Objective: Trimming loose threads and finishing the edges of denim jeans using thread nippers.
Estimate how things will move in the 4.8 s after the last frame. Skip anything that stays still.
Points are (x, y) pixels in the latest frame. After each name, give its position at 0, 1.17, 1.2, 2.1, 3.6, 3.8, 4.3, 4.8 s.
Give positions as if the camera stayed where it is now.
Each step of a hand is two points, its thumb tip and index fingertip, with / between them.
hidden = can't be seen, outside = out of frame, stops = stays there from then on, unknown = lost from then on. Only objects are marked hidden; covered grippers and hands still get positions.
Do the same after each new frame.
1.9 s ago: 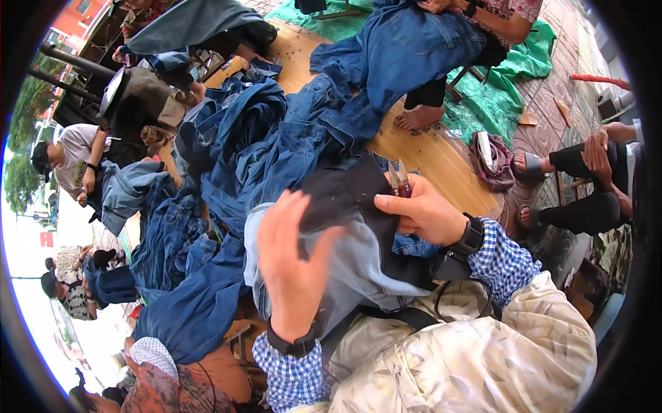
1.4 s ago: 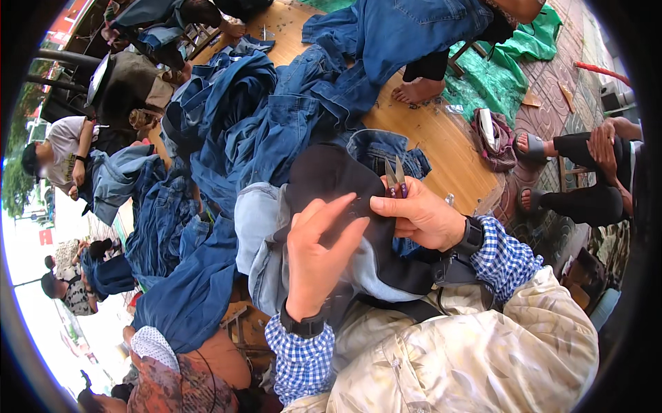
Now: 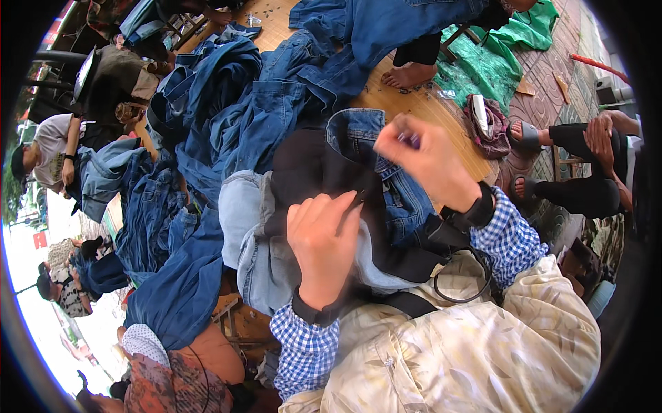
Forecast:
inside-out denim jeans with black lining: (300, 222) (297, 222) (297, 222) (293, 226) (345, 236) (343, 237) stops
purple-handled thread nippers: (405, 137) (391, 188) (391, 188) (386, 190) (426, 162) (425, 161) (425, 173) (437, 160)
left hand: (355, 209)/(353, 197) (352, 209)/(355, 196) (353, 208)/(355, 196) (356, 202)/(351, 193) (318, 219)/(310, 215) (317, 217)/(311, 213) (317, 206)/(311, 193) (315, 203)/(324, 220)
right hand: (385, 145)/(388, 149) (388, 199)/(388, 190) (387, 198)/(388, 190) (381, 199)/(385, 186) (404, 167)/(406, 163) (401, 160)/(406, 166) (400, 182)/(410, 182) (407, 176)/(410, 168)

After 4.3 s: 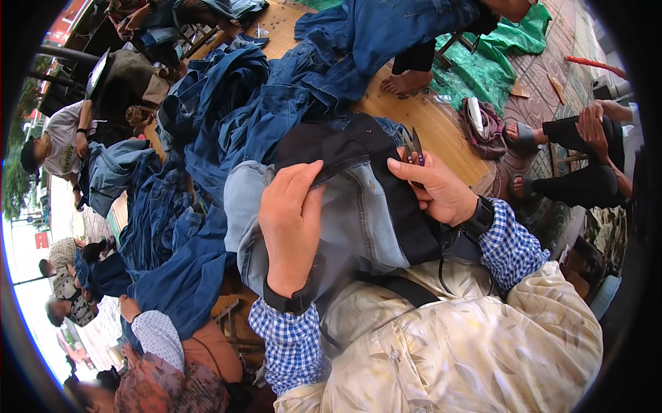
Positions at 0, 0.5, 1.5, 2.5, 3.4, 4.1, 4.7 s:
inside-out denim jeans with black lining: (339, 212) (336, 210) (333, 205) (318, 222) (337, 186) (327, 184) (326, 184)
purple-handled thread nippers: (414, 152) (423, 139) (434, 131) (439, 119) (478, 107) (378, 155) (387, 200)
left hand: (316, 181)/(311, 169) (314, 175)/(323, 194) (267, 195)/(274, 192) (278, 275)/(265, 269) (299, 221)/(292, 207) (350, 205)/(361, 208) (360, 214)/(365, 205)
right hand: (391, 159)/(401, 162) (396, 151)/(401, 150) (412, 135)/(414, 136) (421, 122)/(420, 121) (461, 100)/(462, 105) (384, 157)/(370, 170) (378, 210)/(386, 195)

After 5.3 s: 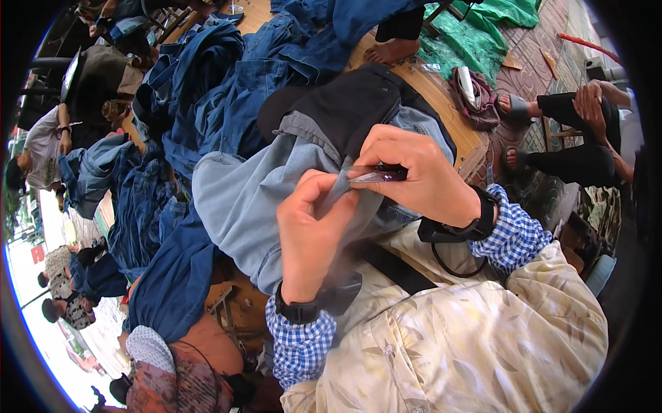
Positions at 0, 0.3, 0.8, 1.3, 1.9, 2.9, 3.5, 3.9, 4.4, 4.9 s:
inside-out denim jeans with black lining: (305, 163) (306, 163) (308, 161) (310, 162) (311, 161) (304, 185) (331, 164) (364, 161) (278, 156) (72, 260)
purple-handled thread nippers: (379, 173) (409, 129) (382, 174) (376, 176) (405, 116) (406, 146) (419, 165) (500, 93) (407, 25) hidden
left hand: (352, 195)/(352, 187) (351, 196)/(352, 188) (347, 192)/(351, 185) (347, 189)/(351, 183) (344, 192)/(346, 184) (332, 251)/(332, 243) (306, 195)/(299, 190) (307, 146)/(312, 146) (87, 233)/(96, 187) (115, 362)/(93, 326)
right hand: (363, 182)/(364, 168) (375, 133)/(382, 131) (375, 185)/(384, 168) (368, 186)/(380, 170) (409, 108)/(396, 124) (386, 165)/(400, 169) (395, 188)/(413, 192) (481, 100)/(472, 112) (380, 44)/(373, 43) unknown

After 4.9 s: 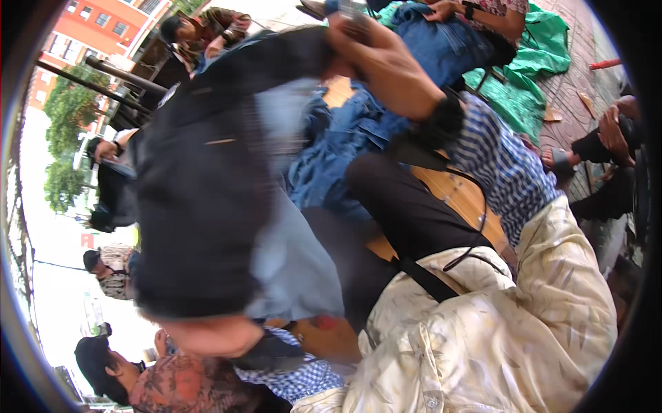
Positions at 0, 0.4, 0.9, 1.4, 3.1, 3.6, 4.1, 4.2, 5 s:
inside-out denim jeans with black lining: (238, 191) (357, 214) (356, 217) (353, 196) (373, 201) (366, 212) stops
purple-handled thread nippers: (352, 19) (522, 149) (449, 189) (431, 104) hidden (458, 200) (479, 180) (477, 182) (474, 166)
left hand: (200, 281)/(199, 251) (441, 252)/(447, 243) (350, 225)/(353, 226) (293, 160)/(288, 150) (415, 217)/(427, 220) (436, 248)/(434, 247) (382, 240)/(379, 243) (383, 239)/(380, 243) (347, 216)/(355, 220)
right hand: (341, 33)/(336, 39) (512, 146)/(510, 152) (436, 204)/(437, 210) (403, 117)/(411, 111) (442, 225)/(448, 206) (443, 211)/(449, 209) (461, 182)/(469, 184) (460, 181)/(469, 182) (460, 162)/(464, 158)

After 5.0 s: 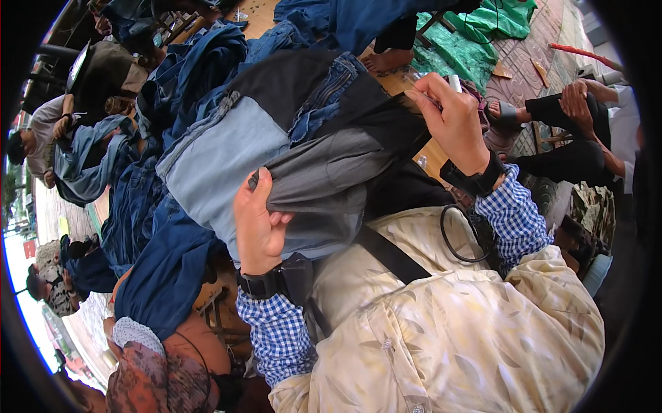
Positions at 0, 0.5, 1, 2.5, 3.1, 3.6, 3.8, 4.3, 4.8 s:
purple-handled thread nippers: (432, 101) (408, 82) (405, 92) (433, 126) (449, 158) (389, 213) (388, 188) (383, 152) (403, 138)
left hand: (261, 169)/(272, 173) (359, 184)/(337, 165) (351, 158)/(347, 144) (333, 174)/(332, 156) (332, 165)/(343, 150) (329, 167)/(349, 158) (348, 188)/(345, 179) (357, 199)/(357, 180) (345, 183)/(346, 178)
right hand: (414, 95)/(420, 90) (378, 90)/(389, 93) (384, 94)/(395, 92) (409, 132)/(413, 134) (415, 155)/(416, 145) (385, 202)/(375, 196) (376, 191)/(375, 184) (368, 182)/(378, 182) (400, 122)/(380, 149)

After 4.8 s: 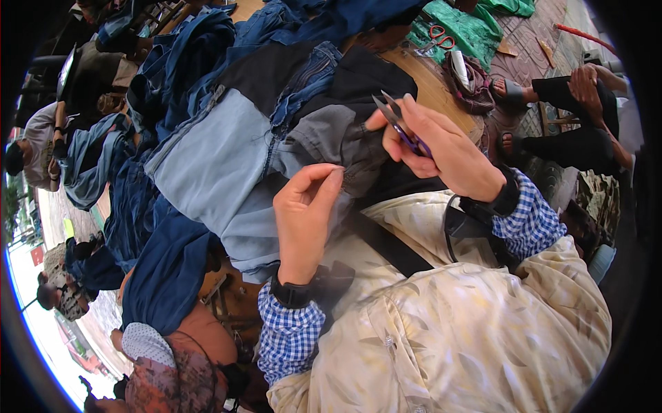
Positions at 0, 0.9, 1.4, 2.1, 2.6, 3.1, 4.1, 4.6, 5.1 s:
purple-handled thread nippers: (401, 126) (375, 200) (370, 193) (409, 150) (400, 174) (382, 181) (404, 133) (412, 107) (358, 151)
left hand: (338, 175)/(340, 169) (331, 194)/(333, 187) (325, 193)/(328, 187) (314, 205)/(301, 197) (344, 171)/(350, 176) (344, 169)/(347, 168) (220, 184)/(211, 187) (192, 233)/(191, 235) (307, 264)/(293, 254)
right hand: (398, 108)/(376, 138) (374, 186)/(365, 224) (374, 187)/(369, 216) (413, 138)/(392, 164) (391, 194)/(391, 169) (380, 195)/(390, 176) (385, 145)/(393, 150) (387, 120)/(395, 125) (364, 157)/(357, 145)

